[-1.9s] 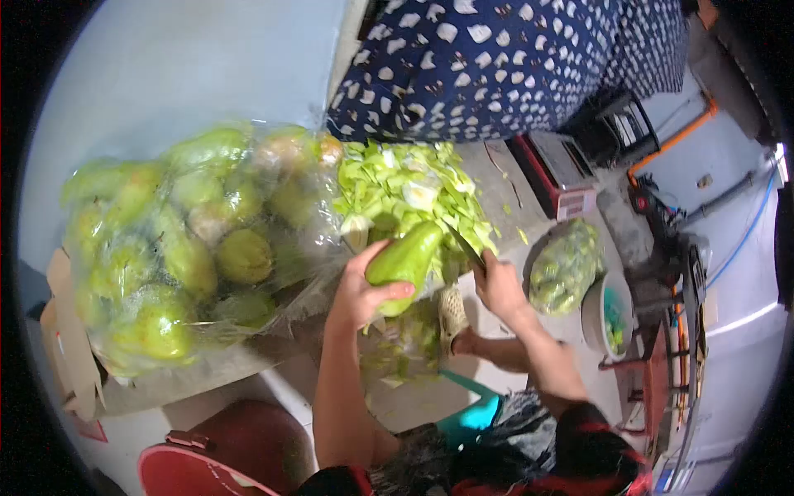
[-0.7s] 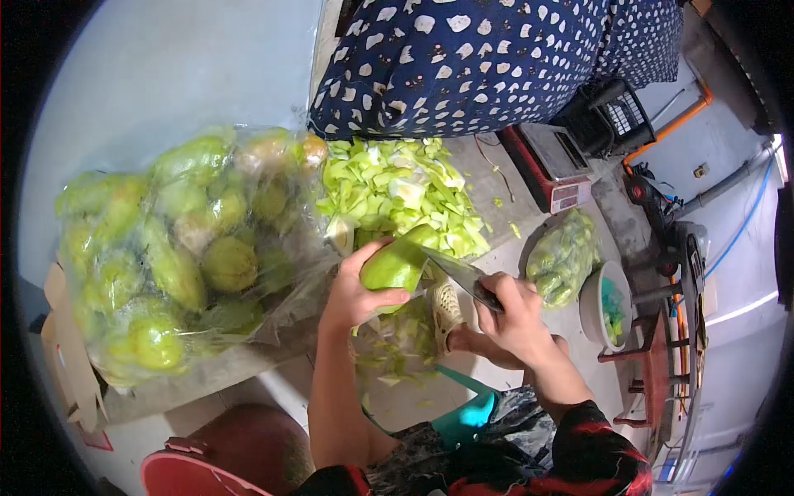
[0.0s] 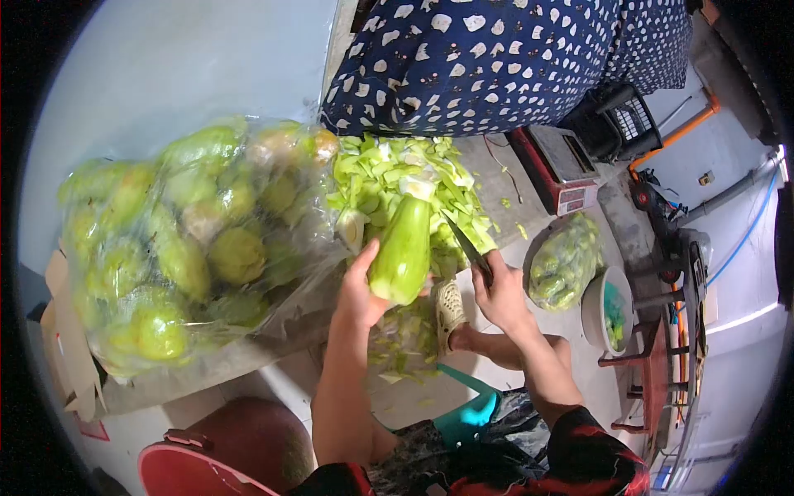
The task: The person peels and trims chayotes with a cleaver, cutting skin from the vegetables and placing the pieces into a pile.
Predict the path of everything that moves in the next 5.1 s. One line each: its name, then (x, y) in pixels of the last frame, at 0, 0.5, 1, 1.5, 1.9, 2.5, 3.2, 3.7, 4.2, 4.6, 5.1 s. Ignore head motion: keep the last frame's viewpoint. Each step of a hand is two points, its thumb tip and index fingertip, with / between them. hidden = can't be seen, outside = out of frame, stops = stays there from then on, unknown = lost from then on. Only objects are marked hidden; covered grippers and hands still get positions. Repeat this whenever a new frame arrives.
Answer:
green chayote: (402, 253) (395, 252) (385, 253) (383, 250) (392, 247) (390, 251) (398, 258) (402, 266) (404, 249) (402, 262) (390, 249)
dark patterned cleaver: (466, 246) (430, 301) (428, 259) (422, 258) (419, 287) (423, 265) (422, 235) (425, 260) (427, 280) (434, 257) (436, 239)
left hand: (382, 247)/(406, 239) (366, 235)/(398, 234) (358, 237)/(385, 232) (354, 235)/(379, 228) (369, 234)/(391, 225) (365, 236)/(388, 231) (371, 238)/(399, 241) (376, 245)/(400, 243) (382, 243)/(403, 240) (387, 246)/(412, 246) (357, 235)/(385, 227)
right hand: (475, 268)/(484, 268) (447, 314)/(445, 300) (445, 280)/(446, 272) (440, 281)/(440, 273) (434, 292)/(435, 281) (443, 290)/(441, 268) (449, 265)/(453, 252) (450, 286)/(449, 267) (448, 297)/(444, 276) (450, 278)/(447, 256) (456, 267)/(460, 251)

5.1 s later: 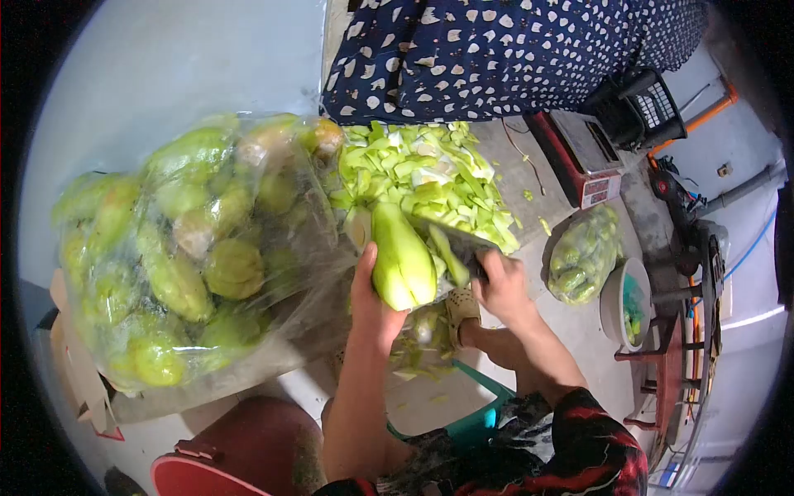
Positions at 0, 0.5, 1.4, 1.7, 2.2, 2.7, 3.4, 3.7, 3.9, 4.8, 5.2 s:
green chayote: (402, 259) (401, 258) (391, 260) (405, 263) (412, 266) (431, 273) (389, 257) (389, 256) (388, 253) (389, 262) (402, 268)
dark patterned cleaver: (454, 244) (432, 319) (452, 277) (453, 276) (455, 279) (455, 229) (555, 237) (478, 253) (444, 298) (456, 277) (459, 270)
left hand: (363, 245)/(396, 233) (361, 247)/(403, 239) (360, 252)/(380, 235) (378, 257)/(390, 236) (387, 262)/(396, 237) (417, 270)/(425, 237) (350, 247)/(377, 229) (349, 248)/(373, 231) (349, 250)/(377, 232) (352, 253)/(376, 232) (365, 260)/(388, 237)
right hand: (476, 275)/(481, 259) (450, 310)/(467, 324) (462, 295)/(468, 274) (463, 298)/(471, 276) (463, 296)/(477, 278) (470, 249)/(481, 239) (534, 256)/(536, 264) (482, 274)/(491, 269) (466, 313)/(468, 295) (471, 300)/(476, 278) (474, 296)/(480, 272)

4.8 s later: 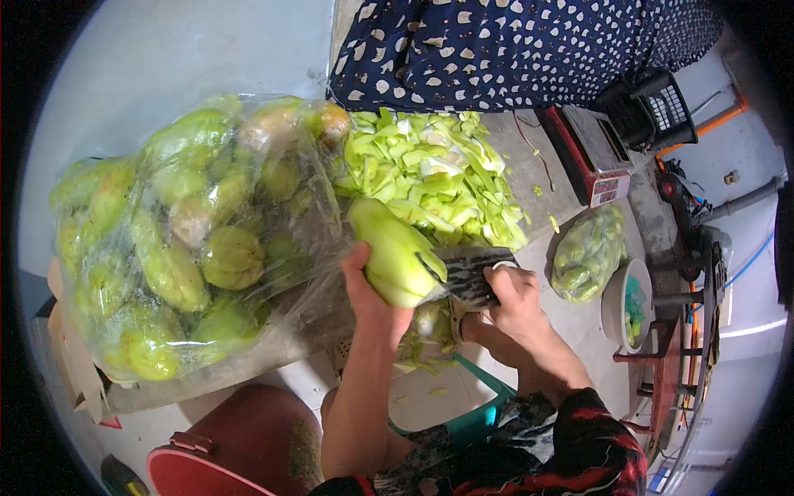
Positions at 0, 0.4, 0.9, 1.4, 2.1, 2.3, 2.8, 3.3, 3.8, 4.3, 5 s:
green chayote: (396, 255) (410, 262) (431, 269) (399, 253) (394, 256) (403, 259) (424, 269) (425, 269) (415, 264) (404, 253) (410, 254)
dark patterned cleaver: (465, 274) (468, 266) (462, 237) (464, 278) (460, 282) (465, 275) (466, 264) (463, 234) (461, 274) stops
left hand: (357, 245)/(383, 224) (371, 253)/(396, 229) (407, 262)/(421, 232) (357, 245)/(395, 219) (353, 252)/(387, 225) (363, 253)/(396, 229) (397, 262)/(415, 233) (394, 262)/(420, 231) (378, 259)/(412, 232) (363, 243)/(405, 220) (380, 253)/(406, 225)
right hand: (479, 299)/(486, 276) (482, 294)/(491, 269) (478, 262)/(490, 250) (483, 297)/(490, 278) (481, 303)/(483, 282) (479, 301)/(487, 277) (487, 289)/(499, 272) (480, 270)/(491, 255) (486, 290)/(492, 275) (479, 305)/(489, 285) (483, 304)/(488, 280)

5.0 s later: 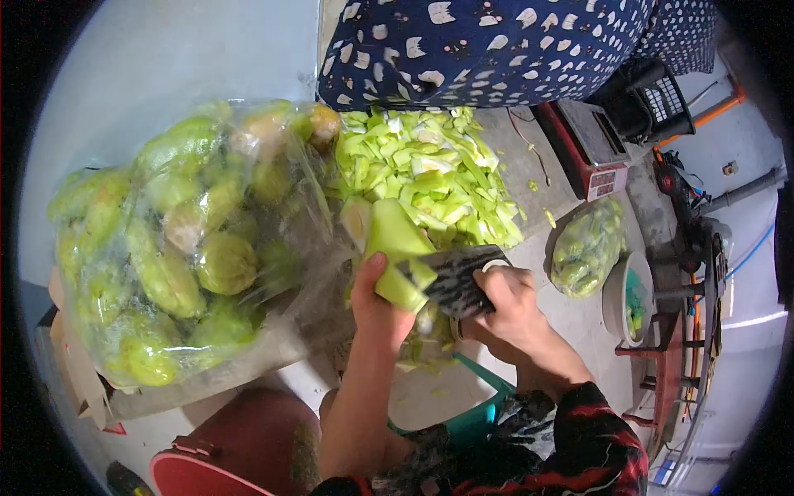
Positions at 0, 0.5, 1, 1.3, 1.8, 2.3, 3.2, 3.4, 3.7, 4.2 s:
green chayote: (399, 254) (404, 259) (418, 266) (401, 251) (401, 250) (403, 252) (413, 261) (401, 256) (402, 250) (409, 256)
dark patterned cleaver: (453, 278) (455, 273) (458, 226) (469, 215) (443, 293) (450, 285) (471, 218) (457, 271) (440, 297) (453, 292)
left hand: (369, 255)/(396, 225) (376, 267)/(402, 226) (393, 281)/(425, 237) (363, 248)/(388, 219) (381, 245)/(409, 229) (394, 255)/(400, 222) (381, 251)/(413, 230) (363, 239)/(395, 223) (377, 248)/(412, 234) (397, 262)/(404, 235)
right hand: (475, 303)/(480, 280) (475, 298)/(486, 278) (478, 260)/(488, 246) (488, 244)/(496, 240) (470, 300)/(474, 290) (473, 305)/(476, 283) (486, 247)/(497, 245) (468, 288)/(483, 274) (467, 305)/(474, 300) (475, 306)/(483, 287)

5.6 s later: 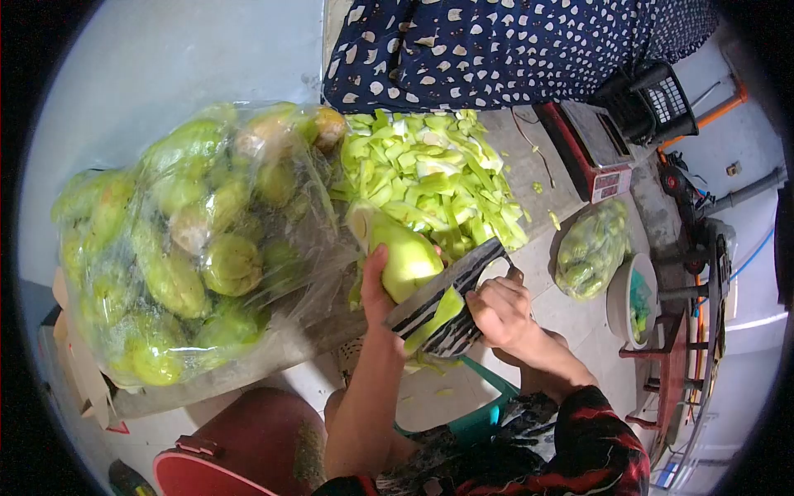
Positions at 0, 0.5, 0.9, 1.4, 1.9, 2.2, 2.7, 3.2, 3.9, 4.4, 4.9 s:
green chayote: (406, 257) (403, 257) (404, 258) (410, 261) (424, 271) (437, 278) (406, 262) (401, 258) (404, 262) (413, 266) (414, 263)
dark patterned cleaver: (444, 304) (452, 285) (448, 308) (457, 269) (456, 247) (461, 233) (464, 251) (449, 302) (462, 260) (467, 272) (460, 280)
left hand: (376, 247)/(420, 236) (378, 249)/(402, 233) (374, 249)/(413, 235) (385, 253)/(409, 231) (414, 271)/(422, 229) (430, 283)/(442, 235) (369, 242)/(403, 227) (362, 241)/(408, 229) (363, 244)/(393, 222) (390, 254)/(399, 221) (395, 256)/(406, 221)
right hand: (470, 312)/(473, 300) (472, 304)/(477, 286) (475, 317)/(476, 302) (472, 298)/(483, 278) (477, 284)/(491, 271) (478, 262)/(491, 251) (479, 266)/(491, 254) (462, 300)/(474, 302) (472, 289)/(479, 265) (478, 298)/(485, 272) (476, 301)/(485, 280)

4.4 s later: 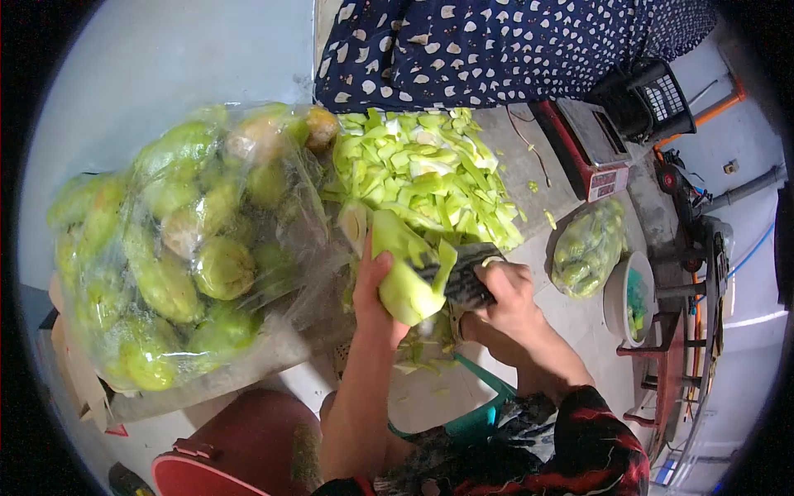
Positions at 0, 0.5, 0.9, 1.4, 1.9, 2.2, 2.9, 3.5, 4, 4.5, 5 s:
green chayote: (406, 269) (406, 266) (414, 276) (414, 274) (415, 276) (419, 283) (387, 258) (386, 259) (405, 260) (419, 273) (424, 280)
dark patterned cleaver: (460, 274) (453, 282) (455, 275) (458, 289) (457, 286) (450, 243) (444, 296) (453, 273) (456, 292) (458, 251) (455, 230)
left hand: (381, 258)/(391, 223) (387, 259)/(398, 223) (393, 266)/(405, 222) (397, 269)/(407, 225) (393, 269)/(411, 225) (399, 273)/(422, 227) (351, 243)/(394, 229) (348, 243)/(387, 224) (383, 257)/(405, 224) (397, 263)/(417, 230) (406, 273)/(431, 233)
right hand: (472, 301)/(479, 275) (470, 304)/(479, 283) (475, 299)/(486, 280) (478, 310)/(490, 297) (478, 312)/(488, 290) (474, 264)/(481, 256) (460, 298)/(468, 296) (467, 288)/(470, 274) (469, 312)/(478, 287) (471, 280)/(481, 265) (476, 254)/(485, 247)

